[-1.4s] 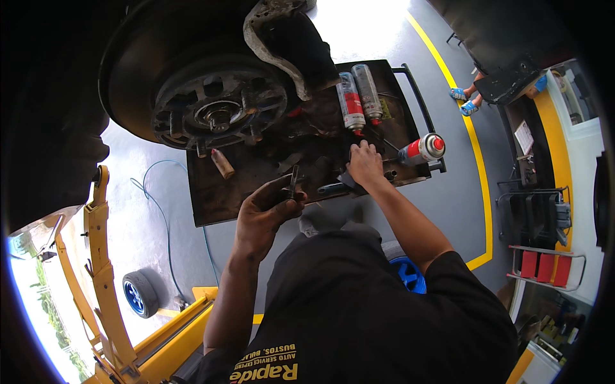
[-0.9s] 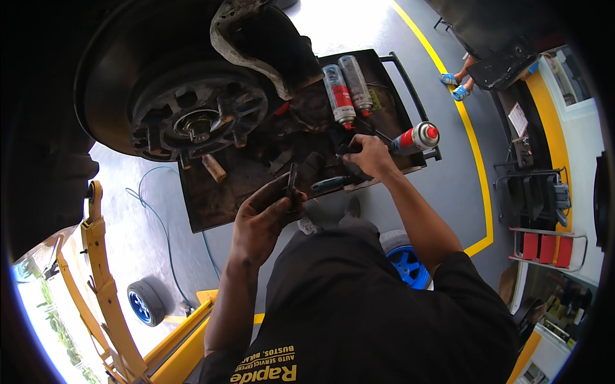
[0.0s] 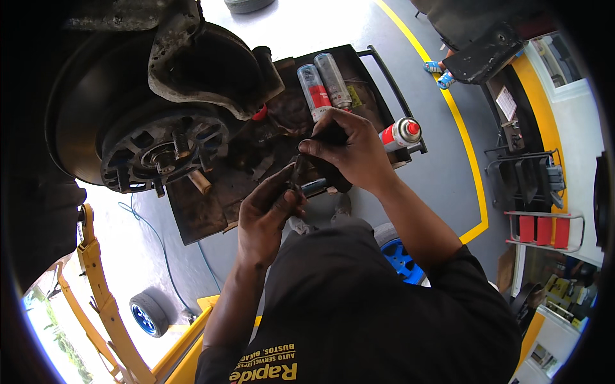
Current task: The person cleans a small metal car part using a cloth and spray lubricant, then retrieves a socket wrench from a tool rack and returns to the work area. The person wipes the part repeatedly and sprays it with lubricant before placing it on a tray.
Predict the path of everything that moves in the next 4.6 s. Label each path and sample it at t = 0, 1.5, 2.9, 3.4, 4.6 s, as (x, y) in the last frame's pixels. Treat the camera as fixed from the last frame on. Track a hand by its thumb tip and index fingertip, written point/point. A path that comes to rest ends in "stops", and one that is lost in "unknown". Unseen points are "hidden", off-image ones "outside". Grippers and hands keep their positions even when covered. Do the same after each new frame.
small metal caliper pin: (296, 177) (299, 173) (314, 168) (320, 159) hidden
dark cloth: (323, 146) (323, 146) (323, 146) (323, 146) (377, 126)
dark sandpaper piece: (330, 135) (325, 149) (342, 141) (343, 138) hidden
left hand: (298, 194)/(296, 169) (290, 175)/(299, 162) (310, 173)/(311, 161) (316, 172)/(310, 159) (328, 160)/(328, 159)
right hand: (297, 171)/(308, 158) (298, 156)/(321, 144) (313, 159)/(332, 147) (337, 141)/(343, 132) (341, 155)/(335, 142)

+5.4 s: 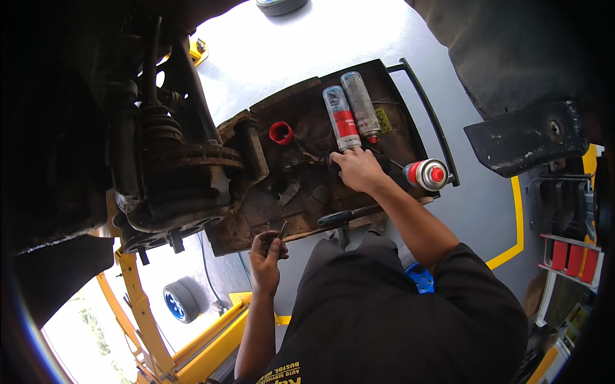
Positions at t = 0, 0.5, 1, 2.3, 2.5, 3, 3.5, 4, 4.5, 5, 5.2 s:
small metal caliper pin: (282, 232) (275, 224) (274, 222) hidden hidden hidden (284, 213) (293, 224) (289, 234) (272, 230) (270, 224)
dark cloth: (375, 164) (339, 199) stops
dark sandpaper piece: hidden hidden hidden (349, 209) (356, 201) (335, 195) (373, 185) (381, 180) stops
spray can with red label and blue base: (341, 118) (341, 118) (341, 118) (341, 118) (341, 118) (341, 118) (341, 118) (338, 110) (340, 110) (341, 128) (356, 135)
left hand: (278, 239)/(278, 234) (273, 230)/(270, 224) (279, 225)/(274, 222) (324, 208)/(324, 180) (330, 208)/(329, 174) (326, 206)/(324, 188) (294, 213)/(296, 210) (300, 227)/(302, 222) (295, 234)/(296, 230) (274, 233)/(273, 228) (273, 228)/(267, 219)
right hand: (340, 174)/(336, 161) (373, 170)/(375, 166) (376, 203)/(369, 181) (360, 207)/(347, 182) (364, 206)/(350, 180) (340, 203)/(336, 189) (366, 174)/(364, 170) (343, 136)/(339, 128) (347, 137)/(335, 132) (313, 120)/(322, 81) (332, 132)/(333, 99)

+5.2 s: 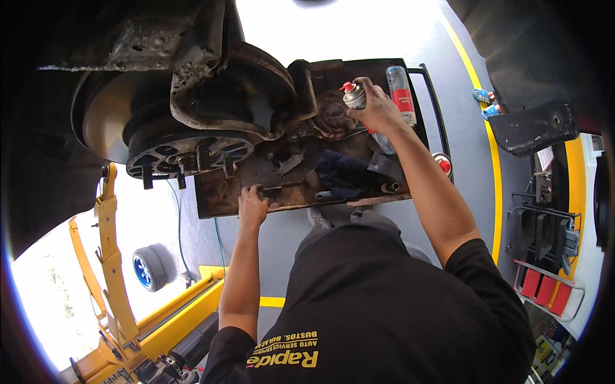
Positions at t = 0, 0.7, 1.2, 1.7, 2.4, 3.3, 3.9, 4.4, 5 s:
spray can with red label and blue base: (371, 119) (384, 128) (379, 134) (379, 134) (379, 134) hidden hidden hidden hidden
left hand: (266, 198)/(260, 188) (261, 202)/(254, 199) (273, 169)/(268, 166) (383, 188)/(383, 183) outside (533, 324)/(531, 322) (504, 362)/(503, 360) outside outside
right hand: (348, 112)/(356, 82) (355, 125)/(355, 120) (365, 199)/(362, 189) (415, 238)/(416, 224) (547, 303)/(548, 298) (508, 380)/(506, 381) outside outside outside

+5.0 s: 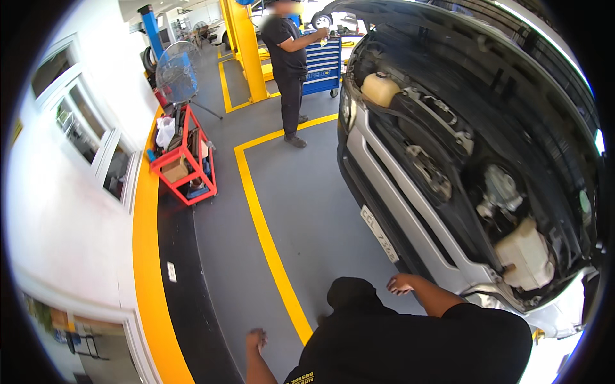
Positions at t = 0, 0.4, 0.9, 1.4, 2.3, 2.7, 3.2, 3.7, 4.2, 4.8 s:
blue tool drawer: (322, 60) (322, 60) (322, 60) (322, 60) (322, 60) (312, 61) (312, 64) (318, 75) (318, 82) (321, 81)
left hand: (260, 329)/(263, 329) (234, 248)/(236, 249) (211, 163)/(213, 165) (237, 117)/(238, 119) (265, 104)/(265, 107) (272, 89)/(272, 92) (285, 77)/(286, 80) (300, 69)/(300, 70) stops
right hand: (389, 289)/(387, 288) (326, 187)/(326, 190) (299, 124)/(302, 128) (306, 93)/(307, 97) (307, 71)/(307, 76) (309, 71)/(308, 77) (311, 70)/(308, 72) (318, 77)/(316, 79) (320, 79)/(317, 81) (318, 73)/(321, 74)

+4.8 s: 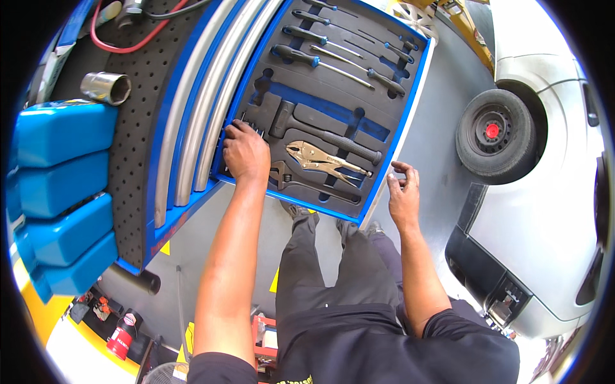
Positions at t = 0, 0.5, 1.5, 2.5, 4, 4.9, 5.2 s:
set of thin metal tools in holder: (250, 130) (252, 150) (251, 142) (256, 131) hidden hidden hidden
thin metal pin punch: hidden hidden (346, 130) (355, 105) (401, 360) (485, 344) (496, 332)
left hand: (252, 138)/(231, 122) (258, 159)/(251, 153) (262, 156)/(242, 142) (263, 146)/(245, 131) (448, 324)/(446, 319) (481, 303)/(480, 300) (488, 294)/(487, 292)
right hand: (391, 176)/(394, 164) (313, 142)/(309, 142) (348, 132)/(350, 132) (351, 108)/(358, 116) (400, 362)/(397, 359) (483, 346)/(484, 343) (496, 333)/(496, 331)

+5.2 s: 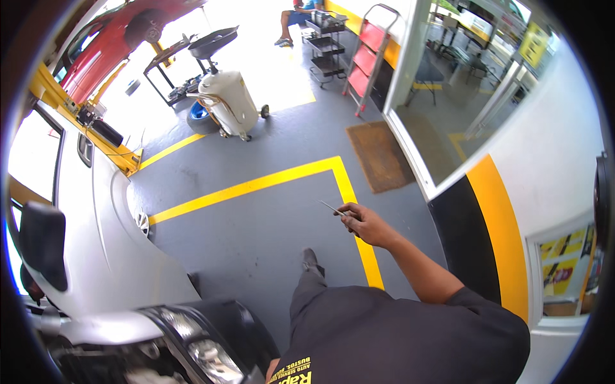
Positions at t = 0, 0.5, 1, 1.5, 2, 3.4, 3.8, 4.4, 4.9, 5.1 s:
dark cloth: hidden hidden hidden hidden hidden (183, 60) (180, 57) (175, 52) (183, 39) (183, 37)
thin metal pin punch: (335, 210) (305, 77) (265, 36) (268, 22) (241, 23) (197, 38) (205, 30) (232, 18) (189, 34) (191, 30)
left hand: (287, 346)/(288, 349) (231, 148)/(231, 150) (251, 75)/(252, 79) (246, 28)/(246, 29) (215, 29)/(215, 31) (181, 58)/(182, 58) (188, 49)/(189, 51) (178, 48)/(180, 48) (186, 38)/(189, 37) (186, 34)/(190, 32)
right hand: (341, 218)/(336, 213) (307, 79)/(305, 79) (267, 37)/(267, 39) (270, 21)/(269, 24) (242, 22)/(241, 24) (195, 38)/(198, 39) (202, 31)/(206, 30) (228, 21)/(235, 20) (185, 35)/(188, 36) (185, 33)/(189, 32)

